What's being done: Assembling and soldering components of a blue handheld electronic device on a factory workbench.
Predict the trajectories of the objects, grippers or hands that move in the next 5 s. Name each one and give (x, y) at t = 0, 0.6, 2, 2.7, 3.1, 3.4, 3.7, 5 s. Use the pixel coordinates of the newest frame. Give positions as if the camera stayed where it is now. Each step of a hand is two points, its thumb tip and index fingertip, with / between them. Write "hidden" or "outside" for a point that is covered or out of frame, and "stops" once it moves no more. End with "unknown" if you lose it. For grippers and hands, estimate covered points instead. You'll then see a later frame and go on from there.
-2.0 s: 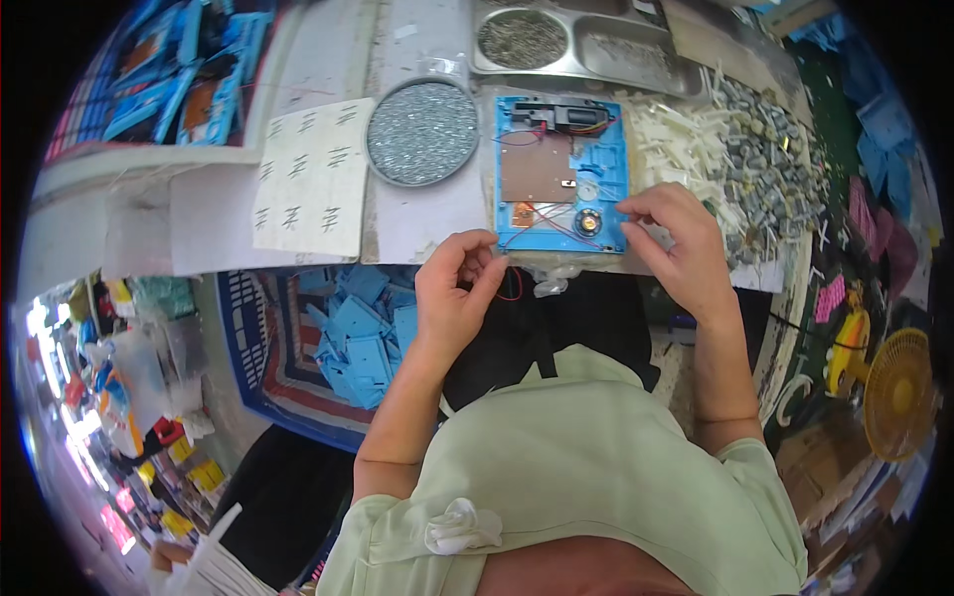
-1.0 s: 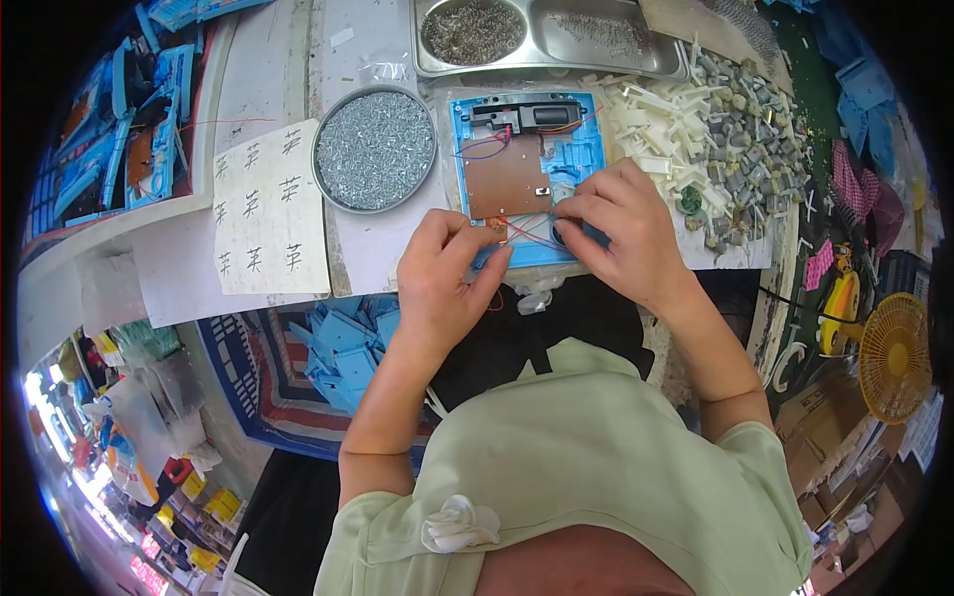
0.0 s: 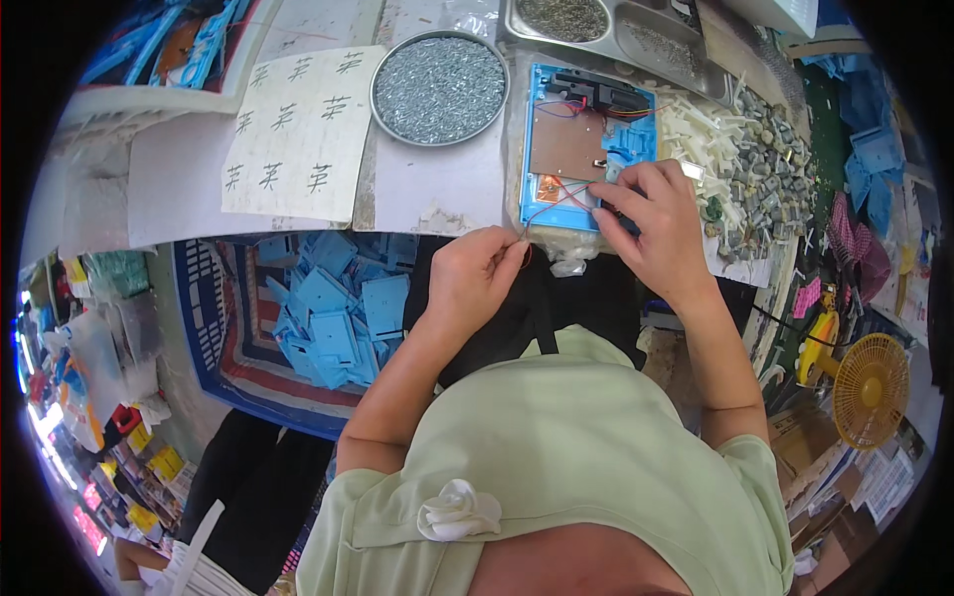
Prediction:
blue crate with striped liner and blue covers: (298, 325) (298, 325) (298, 325) (297, 321) (303, 312) (307, 309) (313, 307) (293, 339)
left hand: (517, 246)/(511, 245) (543, 232)/(534, 229) (552, 239)/(537, 237) (443, 379)/(422, 360) (442, 381)/(425, 366) (442, 383)/(424, 368) (442, 382)/(424, 367) (428, 325)/(411, 306)
right hand: (605, 211)/(603, 193) (583, 186)/(577, 170) (534, 193)/(559, 167) (577, 183)/(589, 173) (590, 191)/(603, 183) (592, 199)/(607, 192) (587, 198)/(603, 192) (539, 190)/(546, 175)

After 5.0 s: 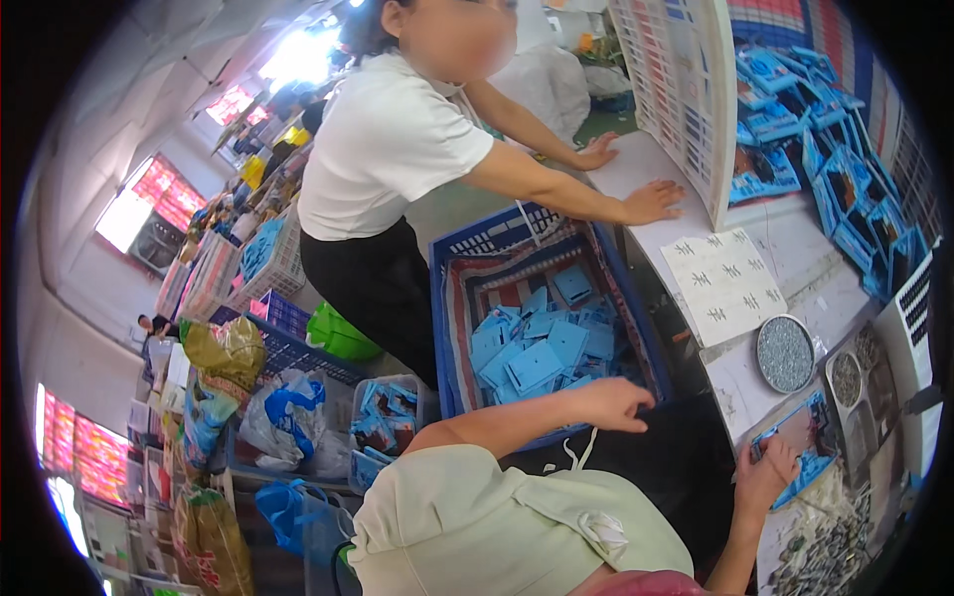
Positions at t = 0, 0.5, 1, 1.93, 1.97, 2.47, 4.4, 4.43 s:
left hand: (639, 431)/(640, 414) (646, 305)/(651, 278) (737, 446)/(750, 440) (733, 451)/(746, 447) (732, 451)/(746, 447) (728, 445)/(743, 434) (838, 386)/(839, 381) (842, 393)/(843, 387)
right hand: (750, 450)/(763, 445) (739, 444)/(755, 441) (763, 500)/(782, 490) (887, 498)/(890, 494) (897, 488)/(900, 485) (883, 495)/(888, 490) (766, 564)/(784, 547) (763, 566)/(781, 549)

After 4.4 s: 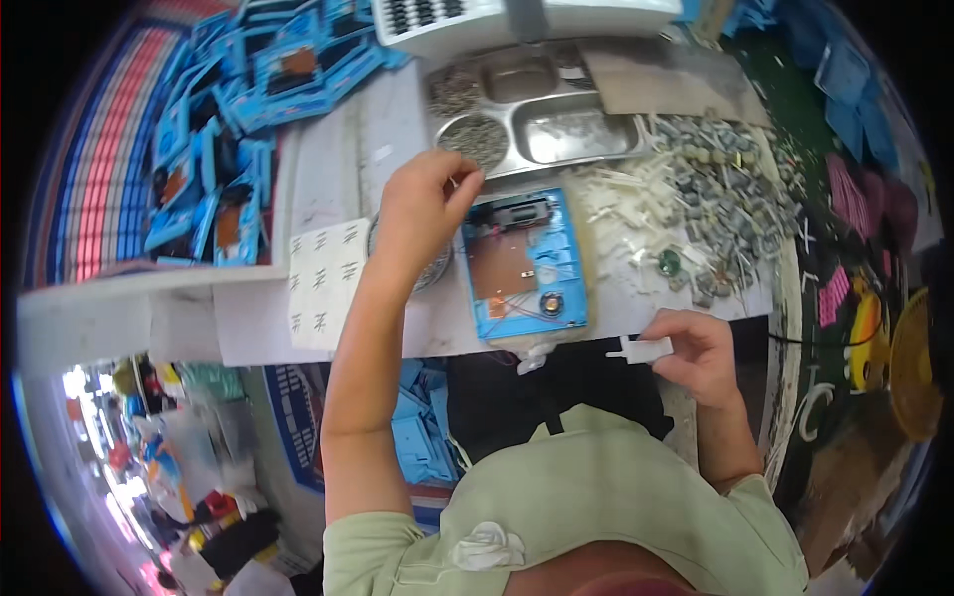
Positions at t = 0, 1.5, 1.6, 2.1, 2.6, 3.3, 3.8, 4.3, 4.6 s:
white plastic slider: (644, 350) (574, 350) (569, 356) (655, 305) (602, 280) (562, 280) stops
small grey metal block with pin: hidden hidden hidden hidden hidden hidden hidden (649, 261) (688, 280)
left hand: (476, 178)/(471, 171) (513, 331)/(514, 312) (508, 336)/(509, 322) (559, 288)/(565, 275) (529, 264)/(527, 258) (528, 266)/(523, 262) (501, 269)/(497, 251) (645, 269)/(627, 266) (693, 269)/(675, 282)
right hand: (660, 367)/(652, 330) (588, 362)/(586, 338) (582, 368)/(579, 345) (661, 316)/(649, 285) (617, 292)/(615, 269) (579, 290)/(574, 274) (695, 211)/(710, 199) (644, 285)/(651, 252) (678, 302)/(681, 245)

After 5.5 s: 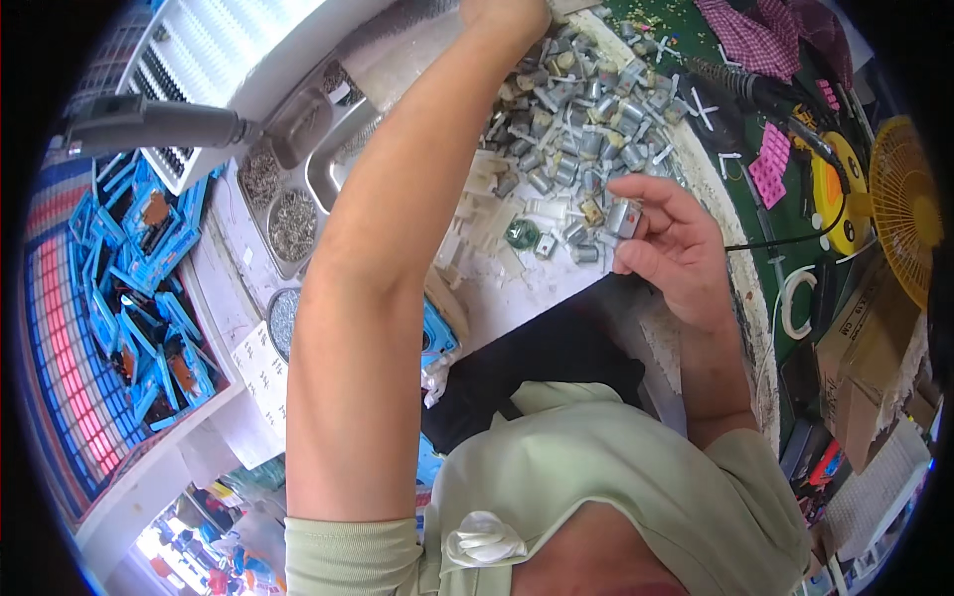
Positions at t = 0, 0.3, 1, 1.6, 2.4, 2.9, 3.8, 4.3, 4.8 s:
small grey metal block with pin: (625, 218) (597, 205) (536, 215) (443, 350) (442, 371) (436, 369) (398, 272) stops
left hand: outside outside (422, 366)/(415, 355) (457, 369)/(434, 352) (443, 377)/(427, 371) (439, 374)/(419, 375) (360, 318)/(342, 312) (331, 330)/(322, 329) (354, 327)/(342, 324)
right hand: (616, 254)/(606, 184) (595, 238)/(579, 181) (550, 222)/(522, 201) (454, 370)/(434, 329) (461, 379)/(431, 378) (458, 376)/(426, 378) (411, 274)/(396, 259) (385, 263)/(370, 243) (398, 306)/(390, 302)

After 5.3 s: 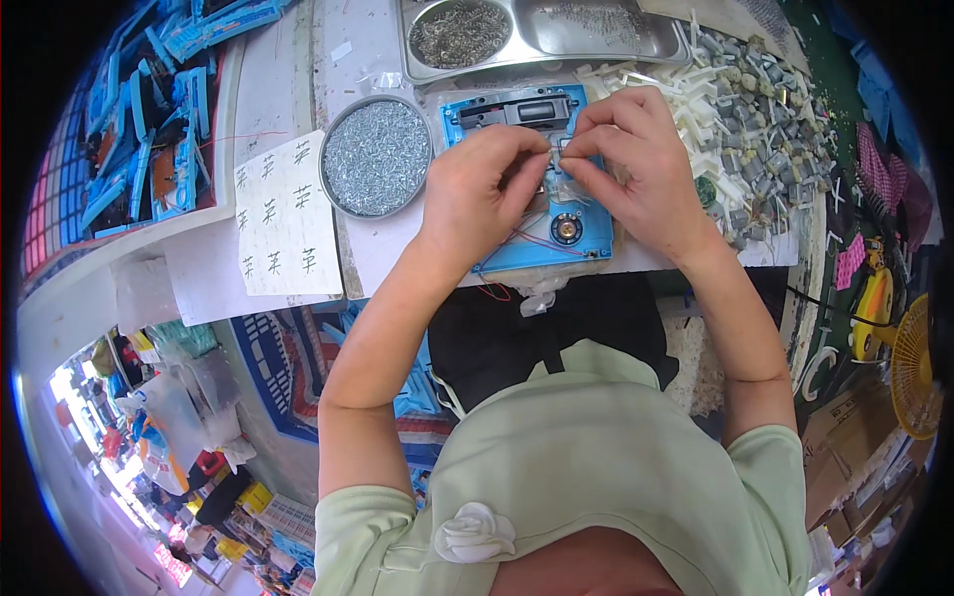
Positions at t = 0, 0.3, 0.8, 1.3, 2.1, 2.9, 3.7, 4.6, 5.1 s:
black soldering iron: hidden hidden hidden (868, 246) (862, 246) (685, 213) (675, 219) (676, 219) (684, 216)
short red and blue wire pair: (552, 150) (558, 144) (561, 140) (576, 149) (577, 141) stops
left hand: (543, 164)/(540, 150) (547, 153)/(549, 136) (556, 148)/(551, 139) (563, 157)/(565, 147) (567, 149)/(568, 139) stops
right hand: (575, 167)/(583, 155) (573, 152)/(582, 141) (577, 203)/(581, 190) (883, 280)/(879, 261) (876, 296)/(873, 272) (689, 234)/(693, 202) (672, 234)/(681, 205) (672, 235)/(681, 208) (681, 234)/(689, 207)

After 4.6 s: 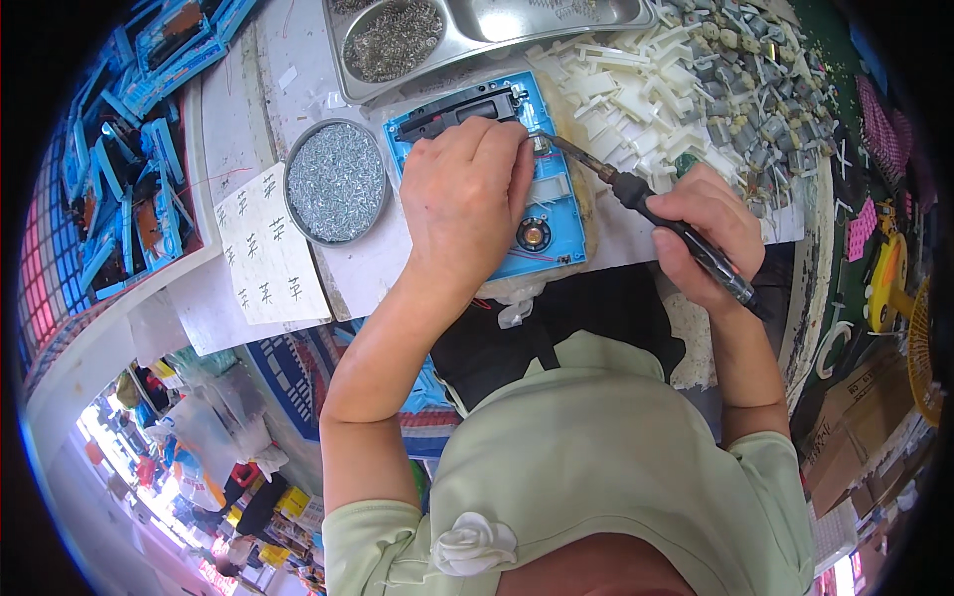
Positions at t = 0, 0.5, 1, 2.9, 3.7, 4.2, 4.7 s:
left hand: (527, 147)/(519, 139) (527, 146)/(520, 139) (519, 150)/(517, 137) (530, 156)/(524, 152) stops
right hand: (650, 228)/(656, 199) (660, 226)/(665, 197) (672, 223)/(678, 192) (658, 234)/(665, 204) stops

